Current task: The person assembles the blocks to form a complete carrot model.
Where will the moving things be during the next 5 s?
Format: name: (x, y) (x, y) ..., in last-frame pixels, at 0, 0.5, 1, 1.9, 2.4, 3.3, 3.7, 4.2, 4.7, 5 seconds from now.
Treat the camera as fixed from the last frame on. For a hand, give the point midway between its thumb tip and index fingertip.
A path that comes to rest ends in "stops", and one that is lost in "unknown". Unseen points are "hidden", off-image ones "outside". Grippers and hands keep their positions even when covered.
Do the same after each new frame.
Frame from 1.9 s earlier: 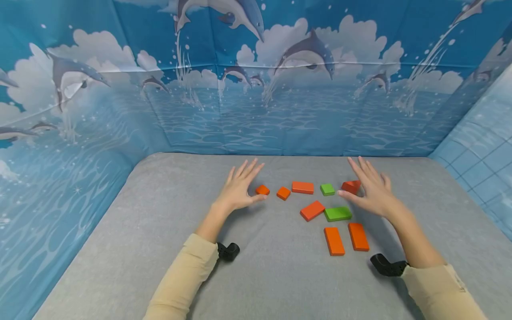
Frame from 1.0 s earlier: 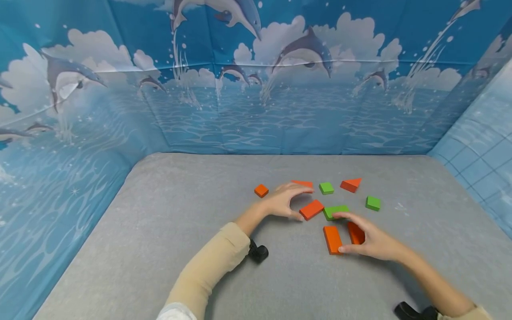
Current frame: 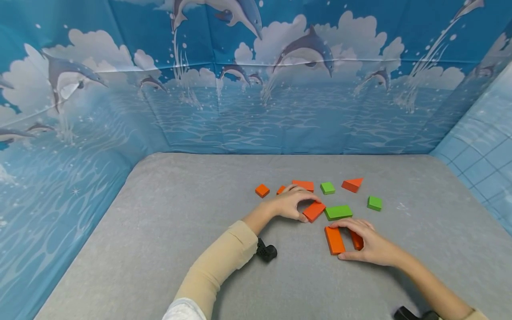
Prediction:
red-orange rectangular block: (314, 211) (312, 211) (287, 210) (274, 214) stops
orange rectangular block: (335, 240) (335, 240) (335, 240) (332, 238) (294, 215) (286, 213) stops
left hand: (323, 211) (320, 211) (295, 209) (284, 214) stops
right hand: (342, 241) (341, 241) (341, 241) (338, 238) (301, 215) (293, 213) (293, 212) (340, 215) (364, 234) (364, 236)

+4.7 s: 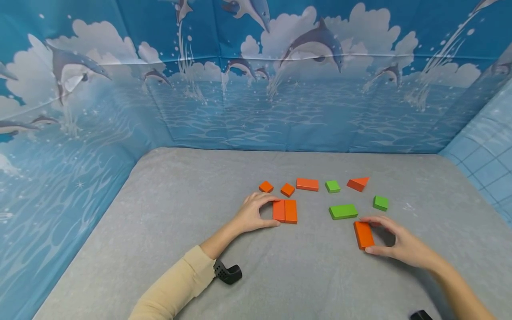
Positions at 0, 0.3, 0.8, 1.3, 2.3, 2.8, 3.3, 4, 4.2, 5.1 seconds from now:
orange rectangular block: (364, 236) (365, 235) (356, 230) (313, 210) (302, 212) stops
small orange square block: (288, 189) (288, 189) (288, 189) (288, 189) (288, 189) (288, 189) (288, 189) (287, 189) (289, 186) (286, 226)
right hand: (370, 235) (370, 236) (361, 230) (320, 211) (308, 212) (308, 211) (298, 188) (296, 189) (298, 187) (295, 226)

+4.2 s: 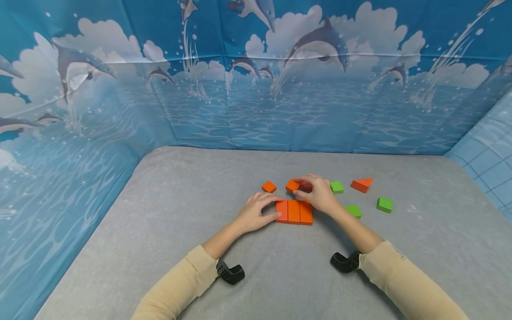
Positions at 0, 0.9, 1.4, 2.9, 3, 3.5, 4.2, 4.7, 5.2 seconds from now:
small orange square block: (293, 186) (289, 227) stops
small orange square block: (269, 187) (269, 187) (269, 187) (269, 187) (269, 187) (269, 187) (274, 187) (279, 182) (300, 203)
right hand: (301, 187) (299, 226) (298, 229) (289, 184) (286, 184) (280, 186) (285, 186) (290, 182) (310, 205)

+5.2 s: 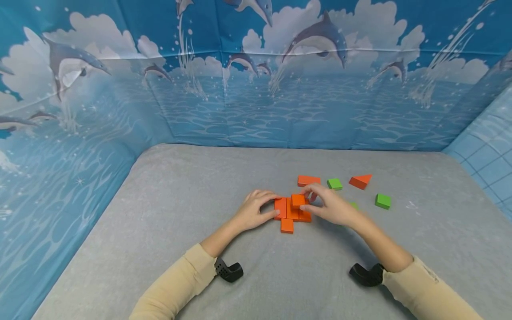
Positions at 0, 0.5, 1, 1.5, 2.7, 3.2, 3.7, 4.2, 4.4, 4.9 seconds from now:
small orange square block: (298, 201) (303, 224) stops
red-orange rectangular block: (309, 180) (309, 180) (309, 180) (309, 180) (309, 180) (308, 181) (307, 180) (296, 222) (295, 235) (294, 238)
right hand: (308, 203) (313, 226) (310, 228) (310, 228) (322, 179) (322, 182) (321, 183) (311, 223) (309, 235) (309, 240)

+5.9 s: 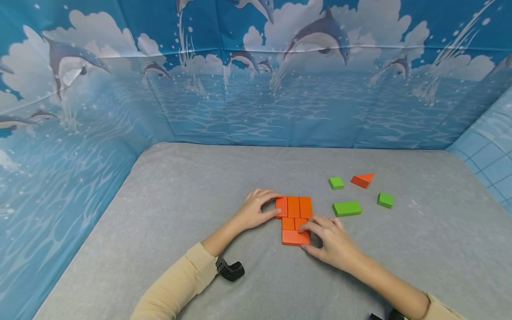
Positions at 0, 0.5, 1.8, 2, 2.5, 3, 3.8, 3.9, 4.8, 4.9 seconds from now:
red-orange triangular block: (362, 180) (362, 180) (359, 176) (349, 177) (313, 212) (299, 244) (295, 248) stops
right hand: (309, 240) (337, 196) (368, 177) (357, 180) (320, 215) (306, 246) (302, 251) stops

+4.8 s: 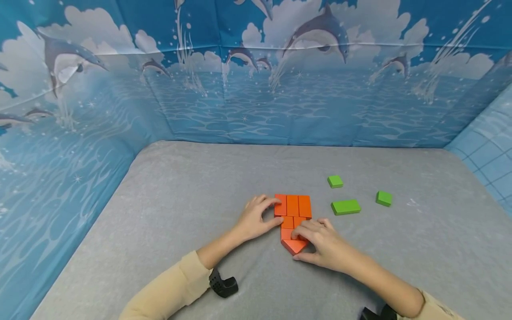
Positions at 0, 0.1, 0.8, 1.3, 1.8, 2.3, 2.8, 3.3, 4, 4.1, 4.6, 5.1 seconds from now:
green rectangular block: (346, 207) (346, 207) (346, 207) (346, 207) (347, 207) (341, 203) (301, 184) (292, 186) stops
right hand: (301, 250) (300, 250) (312, 230) (356, 203) (360, 205) (354, 202) (314, 184) (306, 184) (305, 188) (305, 188) (305, 188) (338, 173)

